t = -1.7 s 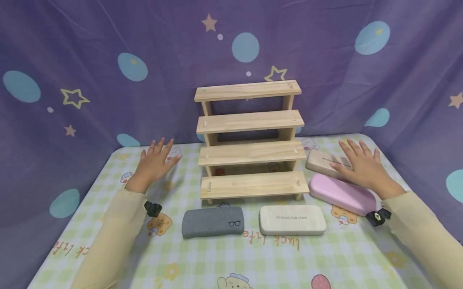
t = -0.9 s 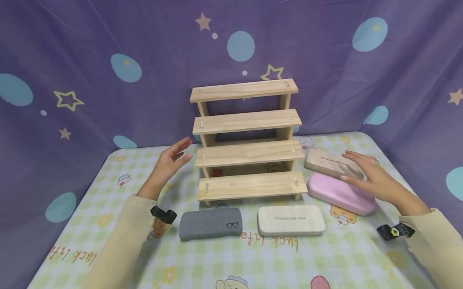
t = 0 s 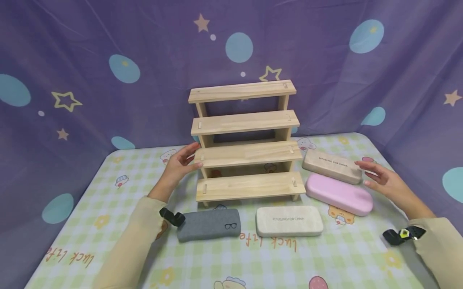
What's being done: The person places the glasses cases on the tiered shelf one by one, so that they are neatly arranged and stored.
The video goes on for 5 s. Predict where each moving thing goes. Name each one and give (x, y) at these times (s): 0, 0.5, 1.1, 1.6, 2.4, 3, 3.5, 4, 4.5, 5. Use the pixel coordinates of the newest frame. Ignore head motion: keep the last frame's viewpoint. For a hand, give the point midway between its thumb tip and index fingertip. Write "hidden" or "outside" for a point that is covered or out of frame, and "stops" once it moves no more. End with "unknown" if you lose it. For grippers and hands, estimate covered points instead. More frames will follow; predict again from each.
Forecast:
beige glasses case: (332, 166) (332, 166) (332, 165) (332, 165) (334, 162) (344, 154) (343, 150) (340, 138) (317, 130) (289, 106)
right hand: (355, 173) (349, 166) (344, 168) (343, 168) (343, 166) (356, 158) (354, 154) (353, 142) (329, 131) (301, 106)

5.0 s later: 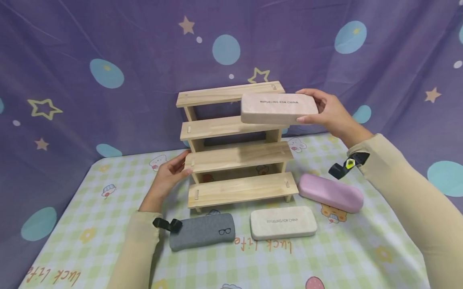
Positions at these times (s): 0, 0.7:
beige glasses case: (279, 108) (247, 88)
right hand: (290, 107) (259, 85)

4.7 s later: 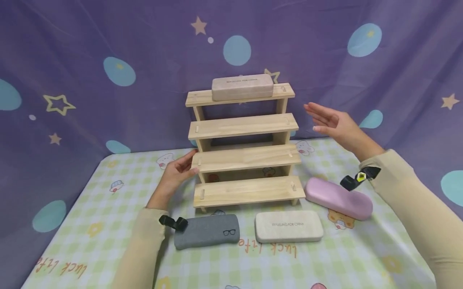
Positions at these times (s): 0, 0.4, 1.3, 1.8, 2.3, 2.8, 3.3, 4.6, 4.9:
pink glasses case: (339, 199) (339, 199) (339, 199) (338, 199) (335, 197) (333, 193) (342, 173) (288, 133) (270, 126)
right hand: (305, 115) (321, 147) (342, 190) (341, 195) (337, 200) (337, 193) (347, 174) (295, 132) (277, 122)

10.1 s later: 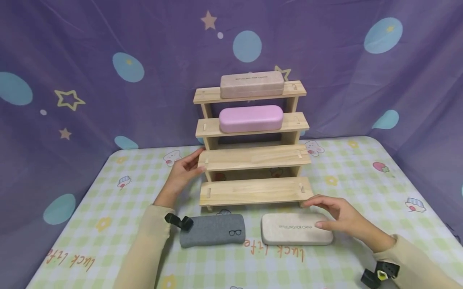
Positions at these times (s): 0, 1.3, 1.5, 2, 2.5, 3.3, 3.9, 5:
white glasses case: (297, 229) (297, 229) (297, 229) (298, 229) (298, 229) (294, 223) (284, 196) (260, 154)
right hand: (304, 214) (304, 226) (304, 226) (304, 227) (305, 226) (302, 219) (293, 192) (268, 150)

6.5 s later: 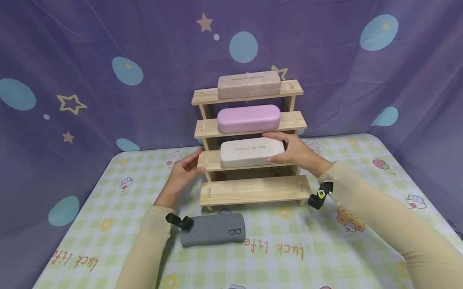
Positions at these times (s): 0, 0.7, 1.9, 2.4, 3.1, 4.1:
right hand: (260, 147) (259, 148) (259, 148) (270, 152) (255, 198) (227, 219)

